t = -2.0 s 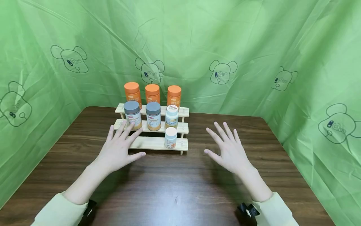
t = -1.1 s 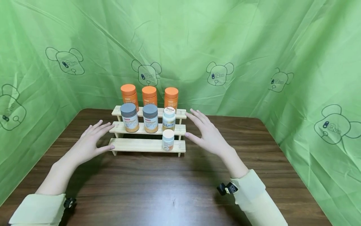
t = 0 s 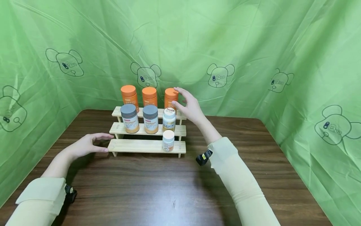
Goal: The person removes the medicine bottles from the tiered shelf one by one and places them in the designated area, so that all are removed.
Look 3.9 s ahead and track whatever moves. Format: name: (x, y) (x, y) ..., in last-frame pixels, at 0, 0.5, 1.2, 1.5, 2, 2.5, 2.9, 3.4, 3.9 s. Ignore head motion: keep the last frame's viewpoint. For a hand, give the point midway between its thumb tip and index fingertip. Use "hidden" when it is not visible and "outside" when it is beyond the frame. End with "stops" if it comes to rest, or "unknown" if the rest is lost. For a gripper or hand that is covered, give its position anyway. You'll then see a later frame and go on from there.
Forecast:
orange medicine bottle: (171, 100) (171, 100) (175, 99) (180, 100) (191, 103) (202, 107) (208, 113) (207, 117) (205, 121)
right hand: (171, 94) (169, 93) (175, 89) (179, 90) (191, 92) (204, 98) (210, 105) (210, 110) (207, 115)

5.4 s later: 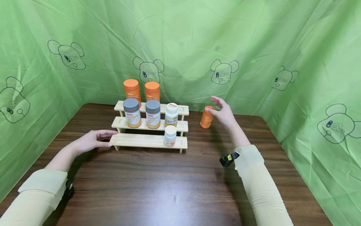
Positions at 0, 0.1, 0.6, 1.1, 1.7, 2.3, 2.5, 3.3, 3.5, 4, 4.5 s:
orange medicine bottle: (152, 94) (152, 94) (152, 94) (152, 94) (152, 94) (152, 94) (152, 94) (153, 94) (152, 94) (153, 92) (158, 88)
right hand: (208, 102) (207, 101) (200, 91) (189, 80) (169, 76) (155, 80) (155, 82) (149, 86) (149, 86) (149, 84) (155, 77)

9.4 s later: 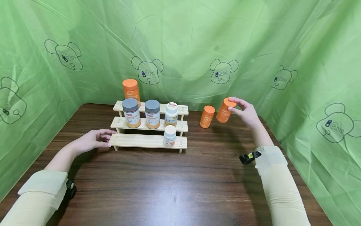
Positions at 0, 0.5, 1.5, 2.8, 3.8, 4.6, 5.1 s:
orange medicine bottle: (226, 110) (225, 114) (221, 118) stops
right hand: (229, 103) (228, 108) (224, 112) (227, 105) (217, 94) (195, 82) (176, 77)

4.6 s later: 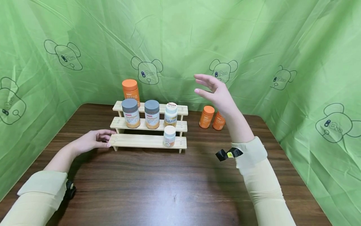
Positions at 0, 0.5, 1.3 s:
right hand: (195, 82) (176, 77) (145, 74)

